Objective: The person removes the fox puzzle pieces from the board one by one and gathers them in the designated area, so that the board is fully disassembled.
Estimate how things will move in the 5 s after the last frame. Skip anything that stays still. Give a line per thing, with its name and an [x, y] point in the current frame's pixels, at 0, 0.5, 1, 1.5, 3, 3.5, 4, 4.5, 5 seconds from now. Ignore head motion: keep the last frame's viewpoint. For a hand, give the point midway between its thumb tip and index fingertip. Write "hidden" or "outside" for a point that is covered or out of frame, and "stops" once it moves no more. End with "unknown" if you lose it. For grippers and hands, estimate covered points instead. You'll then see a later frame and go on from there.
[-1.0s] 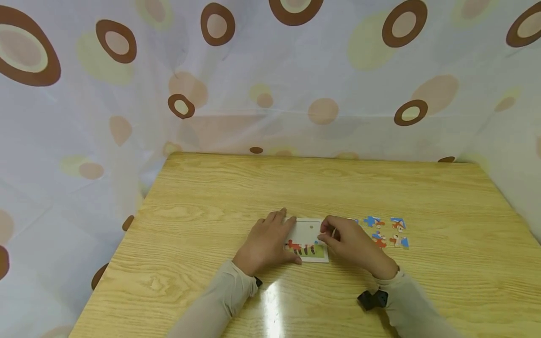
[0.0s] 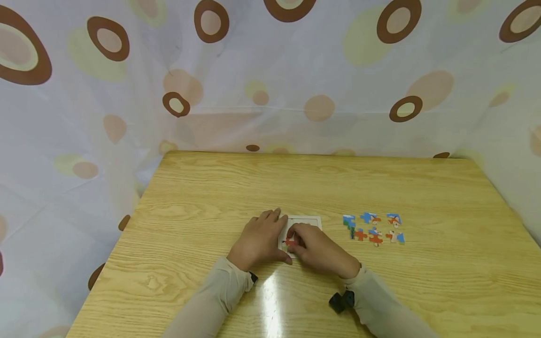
red and green corner puzzle piece: [289, 244] [288, 244] [289, 245] [323, 247] [351, 256] [353, 255] stops
right hand: [293, 240] [294, 240] [293, 237] [324, 240] [347, 239] [315, 235] [306, 242] stops

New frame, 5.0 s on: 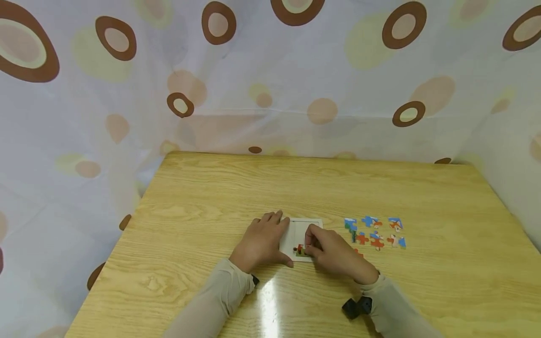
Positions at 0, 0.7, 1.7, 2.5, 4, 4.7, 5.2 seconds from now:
puzzle piece with fox legs: [302, 251] [330, 253] [382, 259] stops
right hand: [310, 244] [337, 245] [385, 251] [378, 248] [319, 246] [319, 244] [323, 238]

